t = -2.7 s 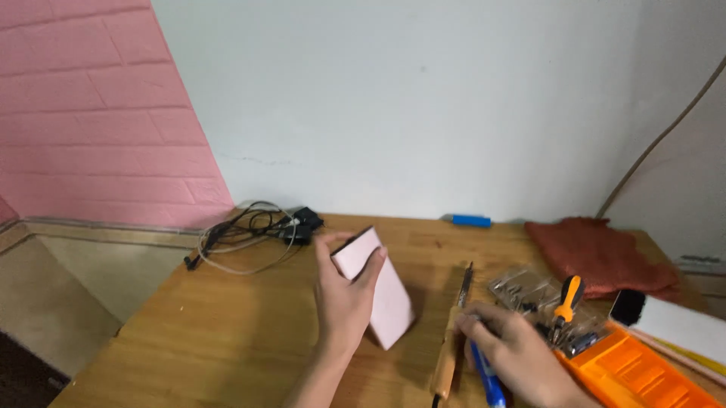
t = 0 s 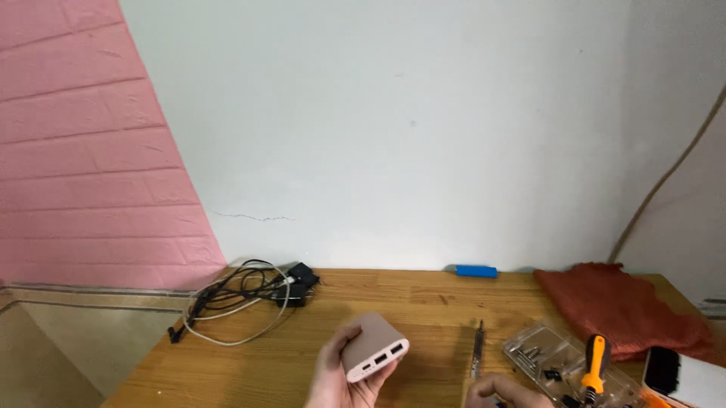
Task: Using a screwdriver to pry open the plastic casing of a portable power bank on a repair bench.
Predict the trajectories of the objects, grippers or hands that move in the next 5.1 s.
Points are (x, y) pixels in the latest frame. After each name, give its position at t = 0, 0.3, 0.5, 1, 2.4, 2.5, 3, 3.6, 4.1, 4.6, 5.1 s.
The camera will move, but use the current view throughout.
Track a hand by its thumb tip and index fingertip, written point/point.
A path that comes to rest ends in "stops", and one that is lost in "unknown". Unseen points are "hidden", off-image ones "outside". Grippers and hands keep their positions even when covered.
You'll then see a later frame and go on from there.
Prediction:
pink power bank: (372, 346) (418, 371) (426, 383) (430, 383) (431, 377) (424, 375) (413, 380) (423, 380) (429, 382) (432, 381) (435, 386)
left hand: (357, 327)/(377, 328) (401, 345)/(415, 351) (415, 355)/(438, 372) (418, 353)/(436, 372) (410, 349)/(430, 359) (406, 348)/(420, 358) (381, 310)/(410, 384) (399, 316)/(438, 396) (419, 331)/(443, 406) (425, 332)/outside (428, 332)/(461, 403)

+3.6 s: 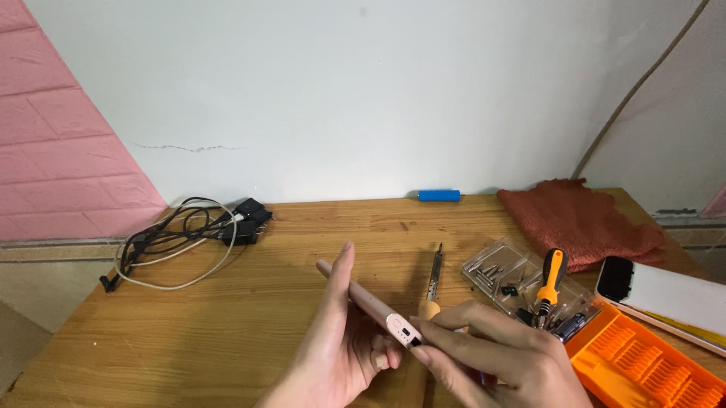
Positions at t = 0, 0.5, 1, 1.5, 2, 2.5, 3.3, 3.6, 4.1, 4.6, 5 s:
pink power bank: (374, 308) (380, 310) (384, 309) (388, 313) (385, 309) (387, 314) (387, 351) (410, 367) (408, 375) (402, 381) (399, 387)
left hand: (348, 244)/(391, 323) (372, 258)/(397, 331) (379, 260)/(399, 336) (382, 258)/(416, 327) (375, 257)/(403, 321) (371, 256)/(406, 328) (405, 315)/(392, 301) (451, 385)/(420, 308) outside/(415, 314) (421, 351)/(402, 327) (412, 327)/(400, 343)
right hand: (419, 353)/(411, 321) (417, 351)/(415, 346) (413, 346)/(426, 365) (425, 340)/(447, 376) (428, 335)/(438, 368) (431, 321)/(414, 347) outside/(407, 270) (430, 396)/(398, 280) (431, 400)/(401, 284) outside/(404, 297) (430, 382)/(408, 299)

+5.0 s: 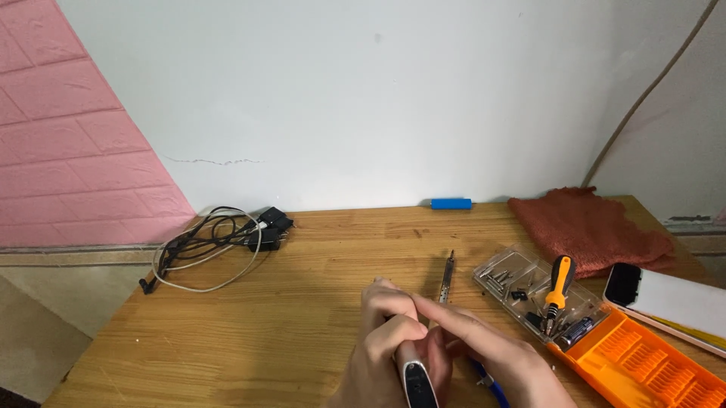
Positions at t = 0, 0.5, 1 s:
pink power bank: (415, 377) (404, 348) (400, 356)
blue and gray screwdriver: (491, 385) (491, 385) (471, 353)
left hand: (426, 324)/(416, 337) (427, 311)/(388, 284) (417, 309)/(380, 289)
right hand: (444, 374)/(422, 300) (461, 315)/(472, 324) (459, 363)/(481, 344)

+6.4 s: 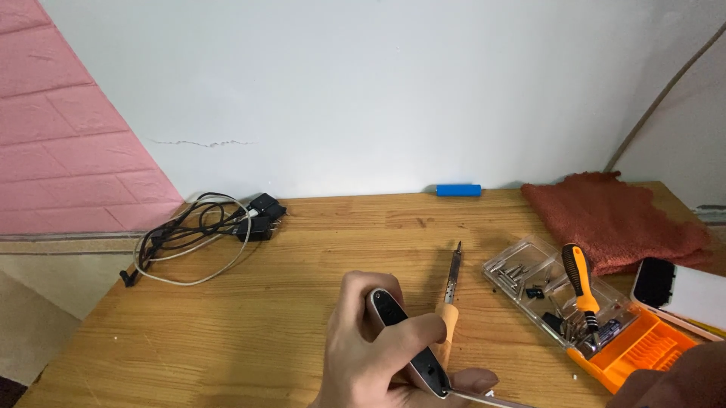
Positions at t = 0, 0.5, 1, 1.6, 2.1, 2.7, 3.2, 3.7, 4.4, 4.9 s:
pink power bank: (406, 343) (412, 347) (409, 349) (367, 317) (352, 308) (348, 311) (344, 303) (328, 297) (337, 300) (341, 302)
blue and gray screwdriver: hidden hidden (638, 370) (589, 341) (511, 243) (459, 216) (471, 211) (517, 225) (477, 216) (505, 225)
left hand: (504, 376)/(449, 331) (506, 368)/(453, 342) (417, 357)/(447, 326) (373, 330)/(376, 316) (369, 313)/(364, 306) (350, 320)/(363, 308) (362, 309)/(358, 301) (352, 308)/(340, 294) (351, 309)/(350, 297) (340, 322)/(354, 305)

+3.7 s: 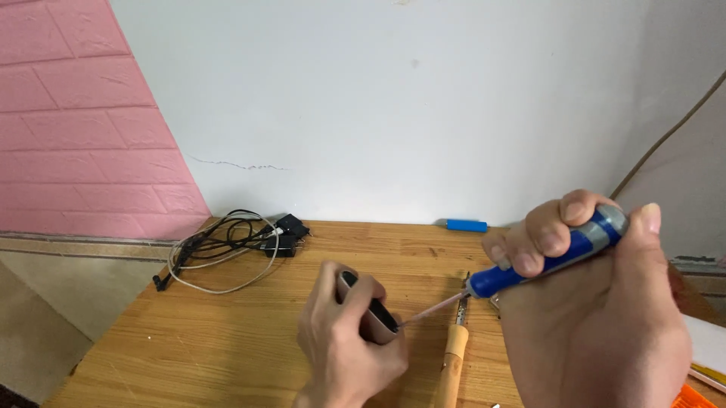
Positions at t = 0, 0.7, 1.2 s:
blue and gray screwdriver: (539, 256) (516, 247) (532, 255)
left hand: (386, 318)/(379, 305) (386, 319)/(388, 308) (377, 329)/(391, 315)
right hand: (648, 207)/(574, 224) (615, 172)/(554, 199) (639, 193)/(578, 204)

